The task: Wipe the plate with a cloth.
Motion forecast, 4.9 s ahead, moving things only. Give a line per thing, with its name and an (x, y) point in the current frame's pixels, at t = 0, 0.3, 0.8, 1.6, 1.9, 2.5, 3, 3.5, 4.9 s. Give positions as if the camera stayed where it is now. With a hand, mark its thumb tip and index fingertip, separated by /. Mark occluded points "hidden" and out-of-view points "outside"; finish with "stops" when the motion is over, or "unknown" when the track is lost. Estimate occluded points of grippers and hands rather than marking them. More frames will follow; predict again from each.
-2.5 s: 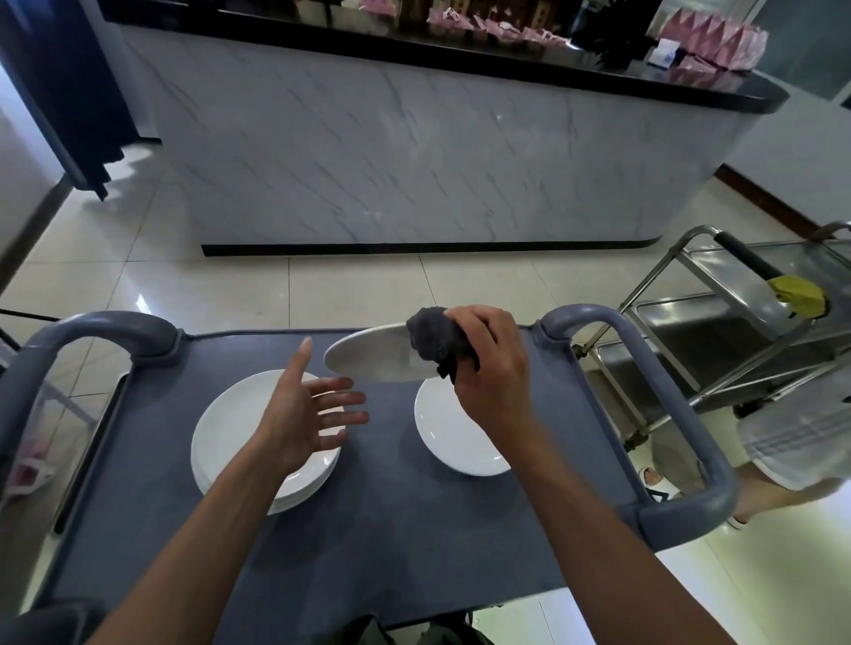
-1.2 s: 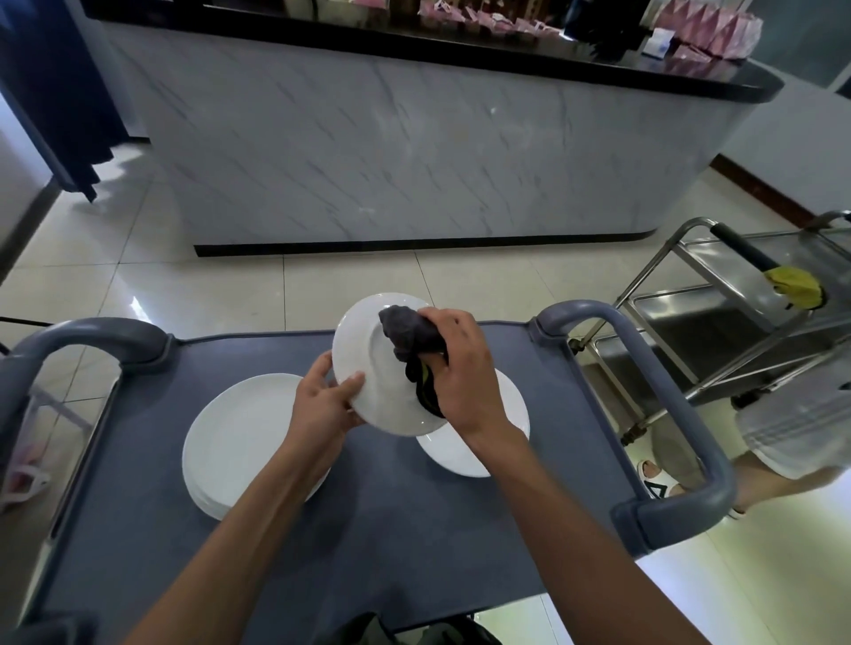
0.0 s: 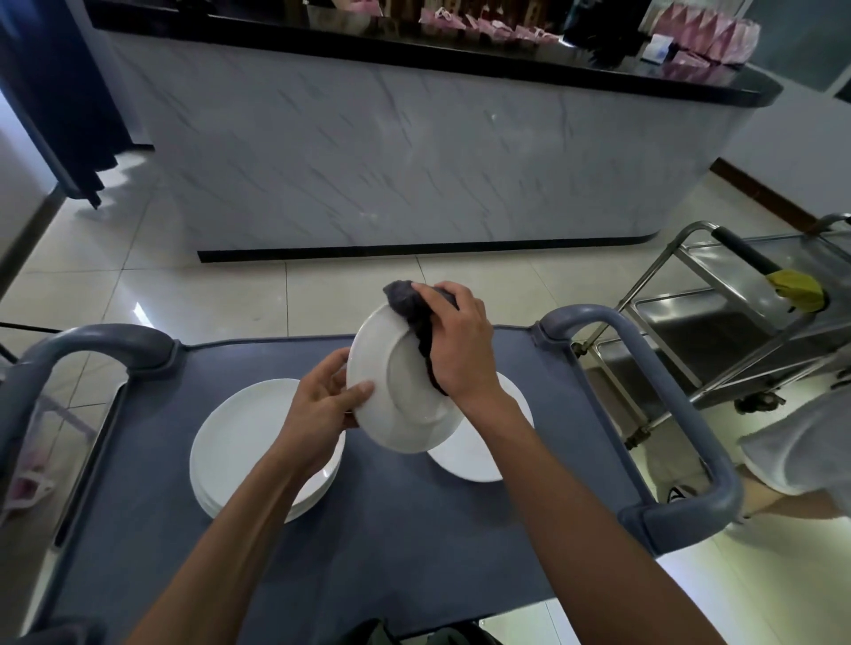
dark gray and yellow cloth: (418, 319) (443, 322) (425, 336) (403, 354) (432, 321) (366, 331) (422, 315) (485, 331) (585, 400)
white plate: (406, 378) (400, 366) (367, 322) (365, 317) (380, 344) (397, 365) (397, 368) (425, 342) (490, 411)
left hand: (374, 381)/(375, 349) (353, 375)/(357, 343) (319, 344)/(321, 315) (314, 337)/(316, 313) (328, 352)/(338, 330) (356, 361)/(363, 335) (355, 370)/(363, 342) (387, 343)/(395, 325) (495, 456)/(515, 439)
right hand: (439, 316)/(419, 285) (467, 316)/(447, 282) (454, 332)/(433, 299) (429, 365)/(411, 328) (459, 322)/(441, 290) (374, 352)/(361, 312) (444, 315)/(424, 283) (512, 324)/(494, 295) (597, 406)/(591, 377)

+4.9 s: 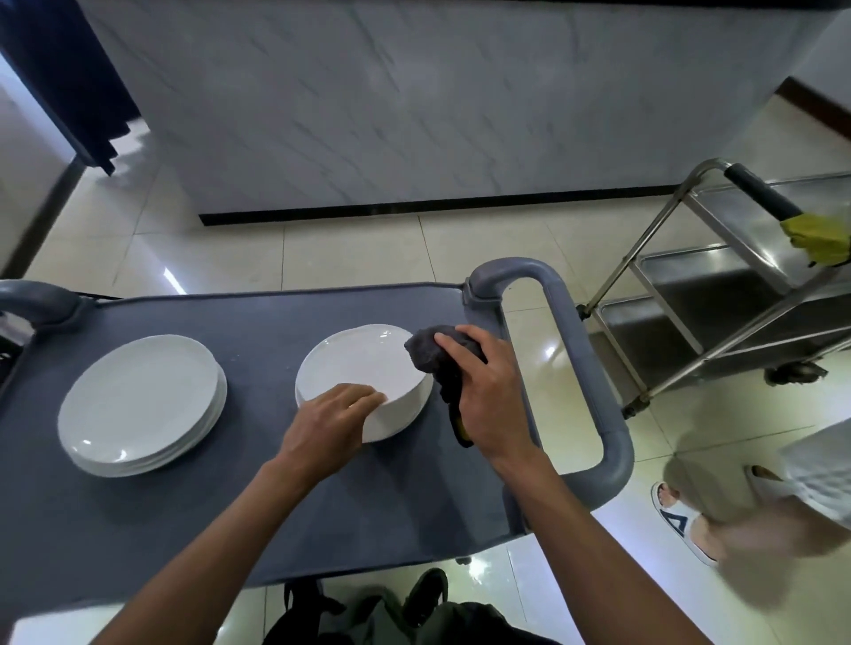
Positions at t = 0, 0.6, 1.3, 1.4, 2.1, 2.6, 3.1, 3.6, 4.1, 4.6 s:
dark gray and yellow cloth: (440, 362) (429, 390) (392, 385) (374, 384) (144, 384) (101, 384) (104, 397) (108, 396) (91, 408) (99, 328)
white plate: (138, 398) (138, 398) (138, 398) (138, 398) (138, 398) (138, 398) (146, 397) (140, 398) (125, 405) (143, 374)
left hand: (356, 419)/(377, 401) (358, 445)/(372, 426) (349, 441)/(358, 425) (327, 437)/(337, 418) (68, 434)/(62, 422) (81, 424)/(63, 420) (83, 423)/(71, 421) (78, 421)/(61, 423) (65, 445)/(80, 406) (86, 409)/(89, 369)
right hand: (456, 369)/(447, 336) (445, 395)/(433, 366) (409, 391)/(396, 362) (391, 387)/(379, 359) (179, 381)/(134, 362) (139, 387)/(91, 367) (127, 406)/(103, 383) (146, 420)/(102, 383) (133, 425)/(92, 399) (141, 350)/(97, 319)

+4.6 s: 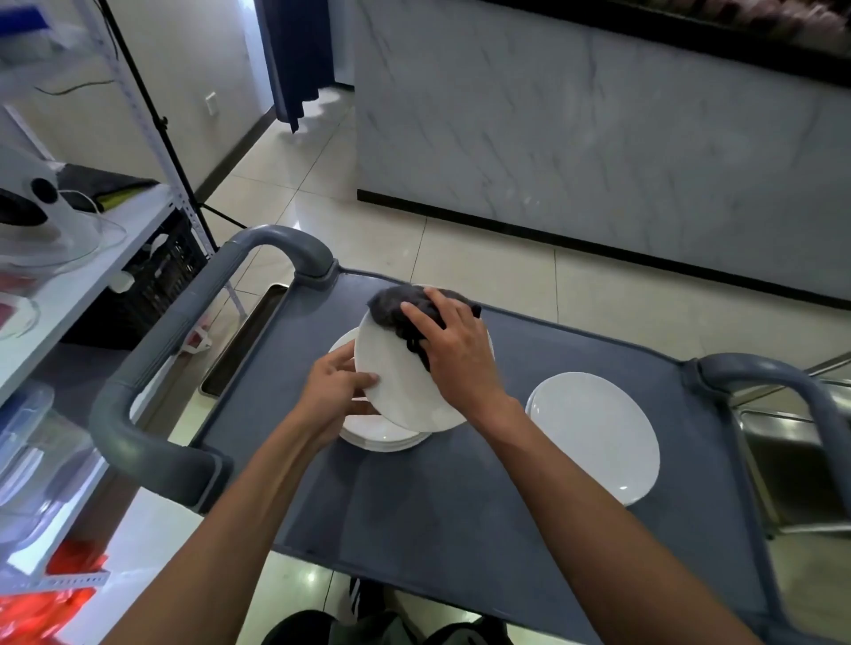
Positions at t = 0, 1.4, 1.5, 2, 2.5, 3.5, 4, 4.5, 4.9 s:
dark gray and yellow cloth: (408, 313) (524, 334) (543, 325) (541, 285) (489, 325) (526, 338) (559, 327) (615, 292) (610, 322)
white plate: (422, 364) (499, 319) (506, 325) (523, 351) (522, 338) (525, 305) (529, 322) (543, 352) (531, 347)
left hand: (376, 382)/(383, 345) (450, 342)/(459, 308) (456, 346)/(468, 312) (474, 358)/(493, 321) (467, 359)/(488, 320) (479, 340)/(494, 300) (476, 347)/(492, 307) (484, 365)/(510, 323) (468, 356)/(497, 319)
right hand: (433, 344)/(411, 305) (546, 367)/(542, 324) (562, 359)/(559, 315) (559, 320)/(551, 274) (510, 363)/(495, 319) (536, 369)/(541, 326) (568, 364)/(577, 319) (618, 325)/(649, 276) (601, 336)/(642, 272)

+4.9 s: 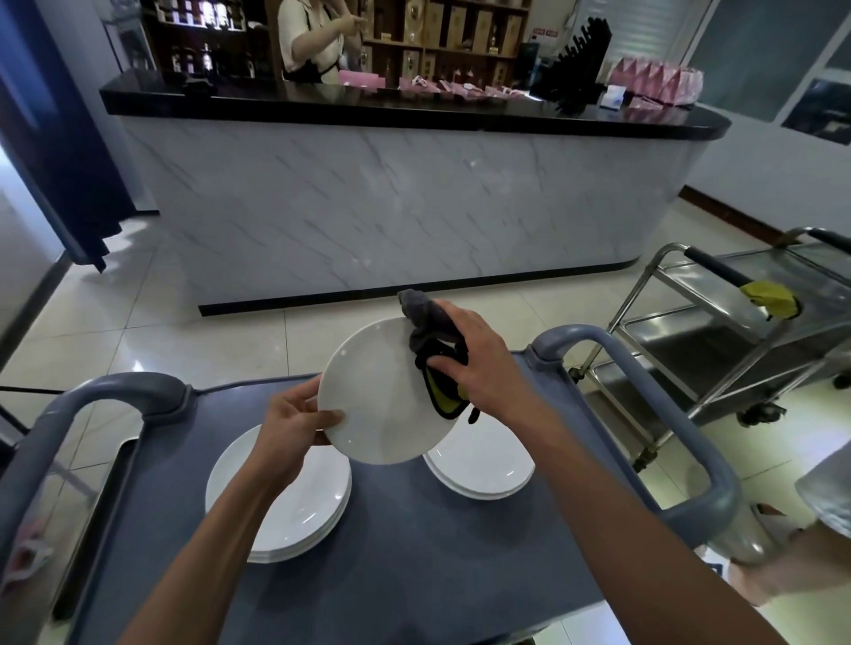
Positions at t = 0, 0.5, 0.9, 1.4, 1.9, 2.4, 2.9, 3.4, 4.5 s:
dark gray and yellow cloth: (433, 346) (435, 343) (430, 344) (414, 371) (412, 409) (393, 403) (366, 375) (403, 336) (366, 350)
white plate: (391, 390) (382, 377) (389, 373) (376, 380) (377, 390) (386, 395) (395, 413) (379, 388) (355, 308)
left hand: (341, 421)/(351, 378) (334, 397)/(340, 367) (334, 393)/(352, 379) (341, 373)/(367, 401) (333, 401)/(347, 395) (352, 402)/(358, 384) (364, 412)/(371, 395) (336, 397)/(343, 379) (312, 332)/(316, 319)
right hand: (432, 358)/(438, 301) (436, 355)/(436, 306) (455, 356)/(444, 316) (437, 377)/(428, 347) (440, 406)/(418, 389) (408, 415)/(397, 376) (384, 390)/(365, 357) (422, 336)/(408, 306) (389, 371)/(375, 337)

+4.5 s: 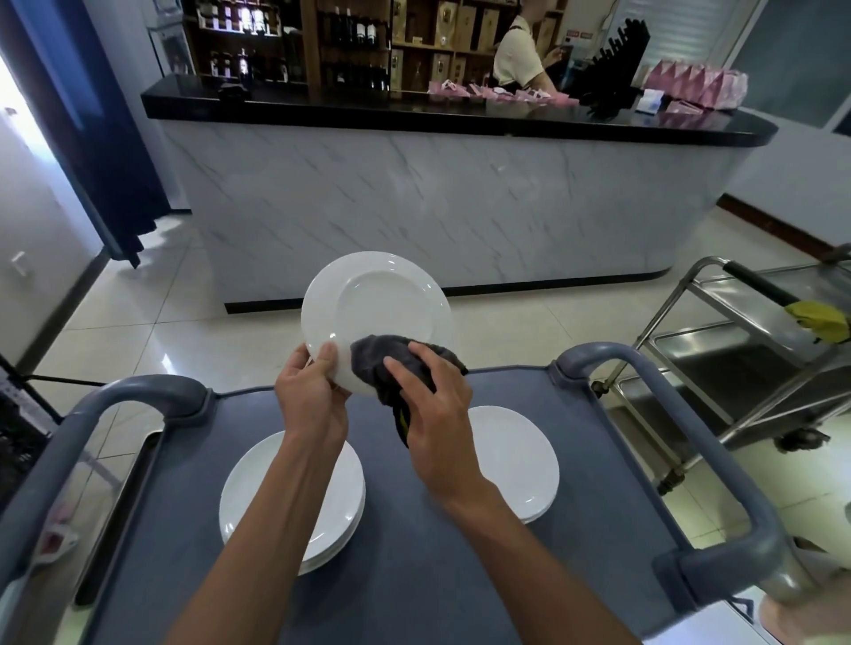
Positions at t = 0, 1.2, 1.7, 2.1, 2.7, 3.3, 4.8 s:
dark gray and yellow cloth: (386, 368) (375, 332) (422, 323) (465, 357) (499, 402) (580, 396) (576, 448)
white plate: (376, 323) (407, 375) (401, 386) (392, 368) (415, 340) (500, 377) (496, 457)
left hand: (332, 347)/(336, 333) (355, 366)/(361, 354) (354, 379)/(358, 369) (338, 374)/(344, 362) (371, 353)/(372, 342) (485, 383)/(490, 377) (499, 517)/(520, 495)
right hand: (409, 391)/(396, 356) (392, 354)/(370, 317) (446, 329)/(425, 297) (483, 353)/(470, 320) (512, 399)/(507, 363) (597, 395)/(587, 366) (590, 445)/(574, 420)

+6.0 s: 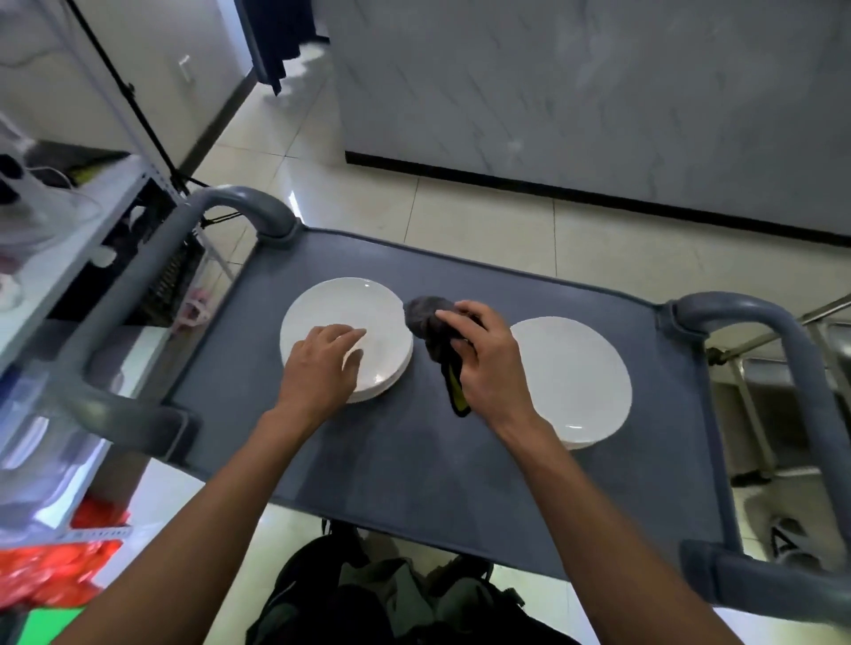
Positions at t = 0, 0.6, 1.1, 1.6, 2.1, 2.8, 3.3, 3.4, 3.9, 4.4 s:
dark gray and yellow cloth: (437, 336) (317, 312) (325, 319) (323, 320) (325, 321) (326, 319) (328, 314) (326, 316) (317, 319) (367, 245)
white plate: (346, 335) (346, 335) (346, 335) (346, 335) (346, 335) (346, 335) (347, 330) (346, 331) (348, 334) (373, 302)
left hand: (354, 354)/(359, 333) (295, 331)/(291, 326) (296, 330)/(286, 326) (295, 327)/(286, 325) (270, 320)/(276, 310) (280, 323)/(286, 318) (299, 329)/(295, 311) (297, 333)/(295, 313) (297, 344)/(316, 310) (323, 321)/(337, 288)
right hand: (464, 342)/(446, 315) (340, 324)/(322, 305) (338, 348)/(326, 307) (341, 345)/(328, 310) (344, 344)/(332, 313) (342, 345)/(333, 312) (340, 343)/(334, 305) (338, 348)/(331, 306) (336, 346)/(318, 313) (391, 272)/(374, 236)

